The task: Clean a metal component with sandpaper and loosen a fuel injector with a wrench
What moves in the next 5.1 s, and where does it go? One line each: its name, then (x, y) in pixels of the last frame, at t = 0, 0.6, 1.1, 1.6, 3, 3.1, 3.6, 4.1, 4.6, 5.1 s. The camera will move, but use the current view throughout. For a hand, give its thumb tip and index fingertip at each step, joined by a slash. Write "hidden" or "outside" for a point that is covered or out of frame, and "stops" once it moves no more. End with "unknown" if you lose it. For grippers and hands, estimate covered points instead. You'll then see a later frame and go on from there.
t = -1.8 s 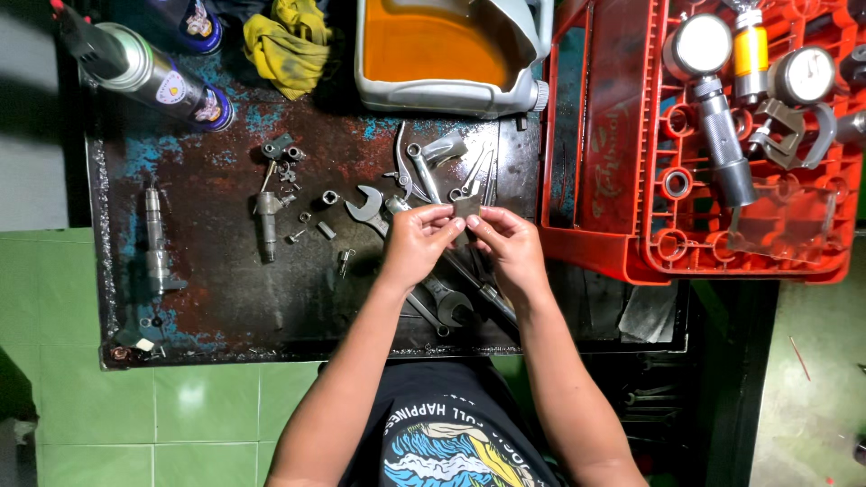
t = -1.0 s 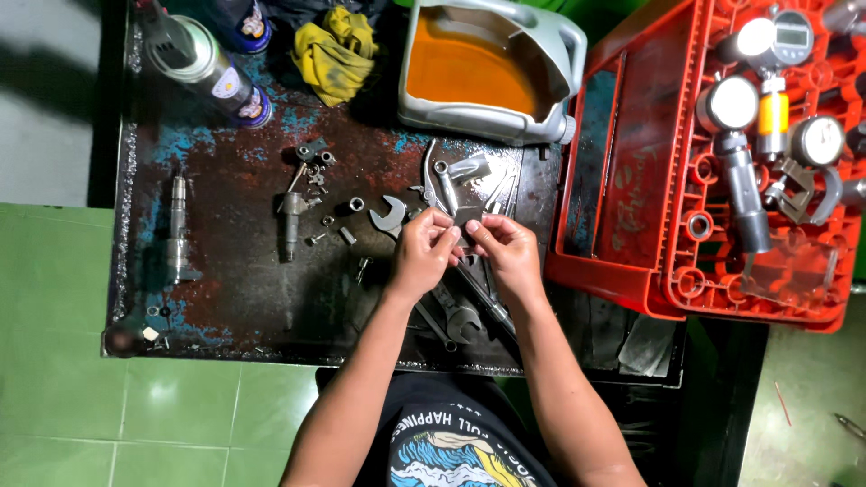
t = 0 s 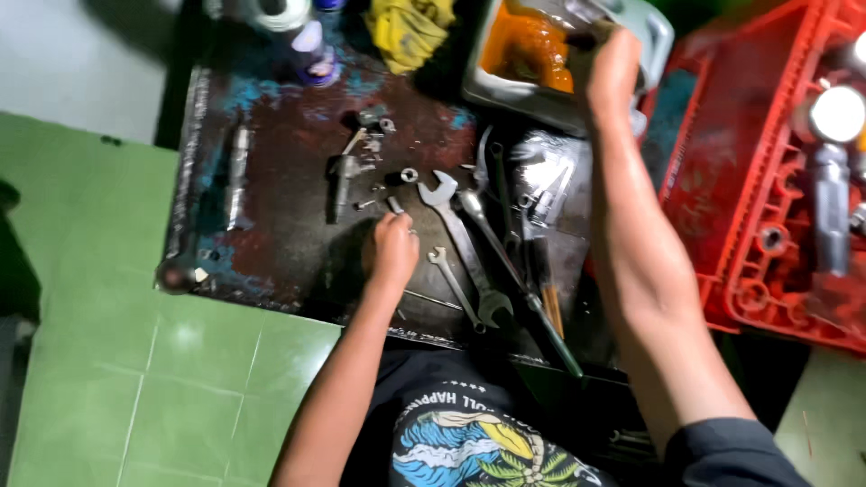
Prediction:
small cylindrical metal injector part: (579, 42) (473, 216) (482, 219) (448, 218) hidden hidden hidden (403, 225) (401, 222) (419, 216)
thin metal pin with sandpaper tip: (425, 230) (455, 213) (481, 219) (430, 222) hidden hidden hidden (387, 222) (397, 214) (414, 209)
left hand: (409, 236)/(409, 237) (452, 217)/(455, 202) (486, 221)/(496, 213) (433, 226)/(441, 219) (414, 226)/(402, 237) (408, 208)/(393, 240) (351, 181)/(353, 201) (386, 229)/(389, 222) (399, 196)/(380, 231) (418, 197)/(397, 229)
right hand: (577, 53)/(572, 33) (494, 214)/(471, 198) (484, 223)/(487, 208) (443, 220)/(448, 209) (408, 238)/(417, 228) (398, 235)/(406, 223) (451, 243)/(453, 227) (407, 220)/(407, 216) (402, 224)/(401, 215) (417, 221)/(418, 215)

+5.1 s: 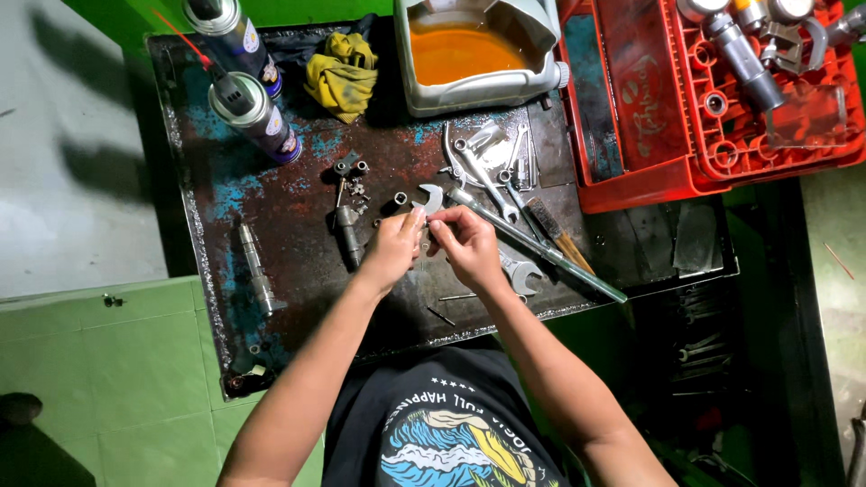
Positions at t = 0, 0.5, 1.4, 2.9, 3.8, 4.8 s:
small cylindrical metal injector part: (430, 221) (439, 215) (443, 223) (505, 169) (504, 163) (511, 165)
thin metal pin with sandpaper tip: (422, 218) (430, 212) (436, 221) (497, 170) hidden hidden
left hand: (421, 206)/(417, 241) (433, 218)/(426, 220) (441, 220)/(433, 236) (488, 160)/(492, 192) (497, 157)/(496, 178) (503, 152)/(509, 188)
right hand: (431, 224)/(429, 220) (440, 215)/(435, 211) (441, 221)/(440, 221) (507, 171)/(501, 173) (505, 164)/(496, 181) (515, 162)/(508, 178)

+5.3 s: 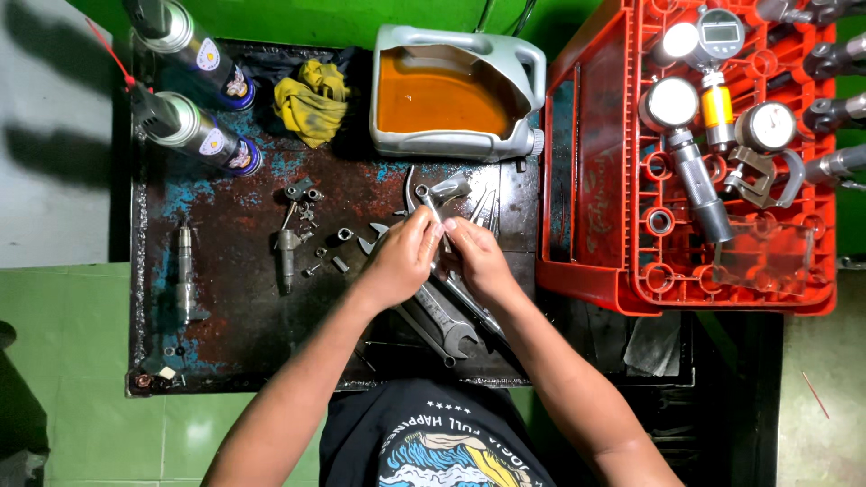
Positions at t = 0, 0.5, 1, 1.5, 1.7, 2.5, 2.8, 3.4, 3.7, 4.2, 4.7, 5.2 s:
left hand: (442, 225)/(436, 239) (426, 212)/(420, 249) (436, 224)/(428, 242) (423, 210)/(414, 246) (428, 224)/(428, 240) (424, 215)/(426, 257) (427, 213)/(420, 256) (424, 212)/(417, 260) (424, 207)/(422, 248) (432, 222)/(430, 238) (424, 223)/(426, 232) (429, 225)/(432, 217)
right hand: (445, 222)/(435, 242) (444, 237)/(443, 234) (444, 224)/(441, 251) (439, 235)/(438, 236) (443, 221)/(439, 246) (448, 236)/(448, 240) (449, 237)/(448, 235) (438, 236)/(437, 235) (446, 231)/(445, 233) (446, 215)/(438, 240) (467, 206)/(459, 222) (460, 203)/(448, 224)

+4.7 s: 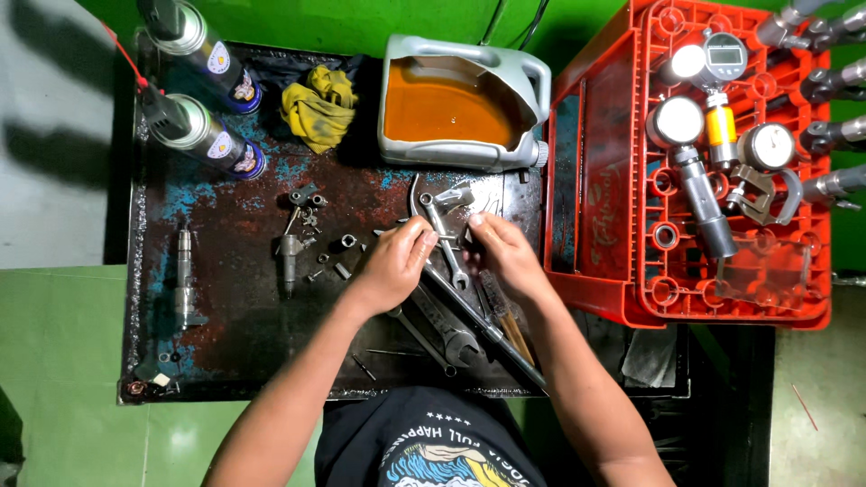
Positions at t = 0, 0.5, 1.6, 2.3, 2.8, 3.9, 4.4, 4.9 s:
small cylindrical metal injector part: (470, 233) (467, 232) (455, 228) (422, 240) (331, 265) (324, 267) (353, 255) (339, 272)
thin metal pin with sandpaper tip: (444, 237) (444, 234) (444, 231) hidden hidden hidden (335, 267) hidden
left hand: (433, 234)/(434, 242) (439, 236)/(441, 228) (438, 223)/(433, 244) (413, 237)/(404, 263) (325, 236)/(325, 277) (313, 244)/(305, 285) (324, 257)/(325, 279) (324, 256)/(317, 294)
right hand: (474, 218)/(466, 233) (468, 215)/(455, 235) (454, 225)/(452, 249) (419, 241)/(421, 262) (330, 262)/(335, 268) (325, 270)/(328, 273) (356, 253)/(348, 281) (340, 275)/(338, 279)

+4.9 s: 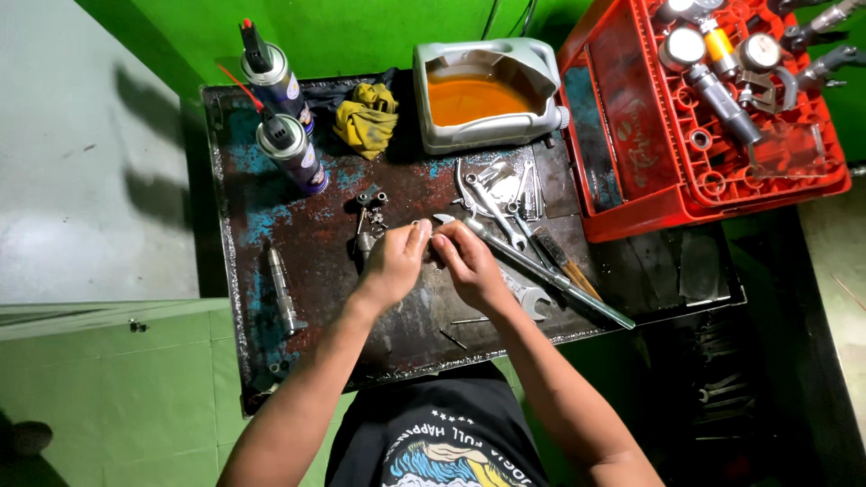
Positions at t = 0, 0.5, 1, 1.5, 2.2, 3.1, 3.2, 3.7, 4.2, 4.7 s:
small cylindrical metal injector part: (434, 238) (438, 254) (449, 247) (435, 254) (434, 255) (454, 245) (458, 240) (469, 220) (464, 177) (459, 132)
thin metal pin with sandpaper tip: hidden hidden hidden (427, 254) (429, 254) (439, 250) (440, 249) (450, 234) (445, 272) (439, 312)
left hand: (425, 222)/(421, 260) (430, 238)/(427, 272) (441, 250)/(435, 269) (421, 239)/(422, 268) (421, 239)/(421, 275) (440, 235)/(442, 260) (443, 227)/(443, 257) (459, 222)/(456, 235) (433, 222)/(436, 240) (451, 133)/(443, 150)
right hand: (437, 239)/(433, 246) (436, 255)/(440, 258) (447, 245)/(448, 267) (438, 255)/(439, 256) (438, 251)/(440, 260) (457, 242)/(456, 251) (458, 241)/(458, 242) (465, 215)/(470, 235) (452, 260)/(449, 265) (454, 148)/(444, 135)

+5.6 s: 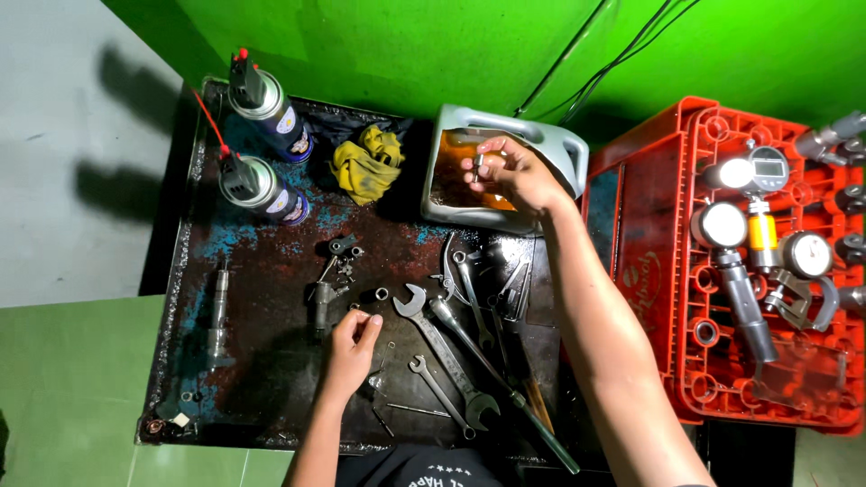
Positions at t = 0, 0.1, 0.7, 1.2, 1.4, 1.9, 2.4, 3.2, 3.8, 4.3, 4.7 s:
small cylindrical metal injector part: (479, 166) (479, 167) (487, 174) (362, 368) (337, 382) (334, 380) (331, 378) (339, 377) (350, 372) (352, 354) (351, 352)
thin metal pin with sandpaper tip: (375, 384) (375, 384) (375, 384) (352, 365) (331, 379) (323, 376) (307, 374) (306, 390) (325, 378) hidden hidden
left hand: (377, 318)/(376, 330) (378, 316)/(377, 329) (363, 337)/(367, 336) (355, 368)/(348, 351) (337, 379)/(337, 367) (322, 382)/(323, 365) (313, 381)/(314, 363) (312, 389)/(314, 384) (326, 380)/(330, 370) (346, 351)/(336, 363) (348, 339)/(342, 357)
right hand: (477, 169)/(478, 150) (481, 169)/(478, 149) (494, 183)/(487, 157) (355, 381)/(362, 364) (326, 393)/(332, 378) (367, 381)/(366, 364) (319, 397)/(333, 363) (337, 380)/(340, 369) (345, 375)/(350, 365) (346, 362)/(348, 357) (345, 359)/(350, 352)

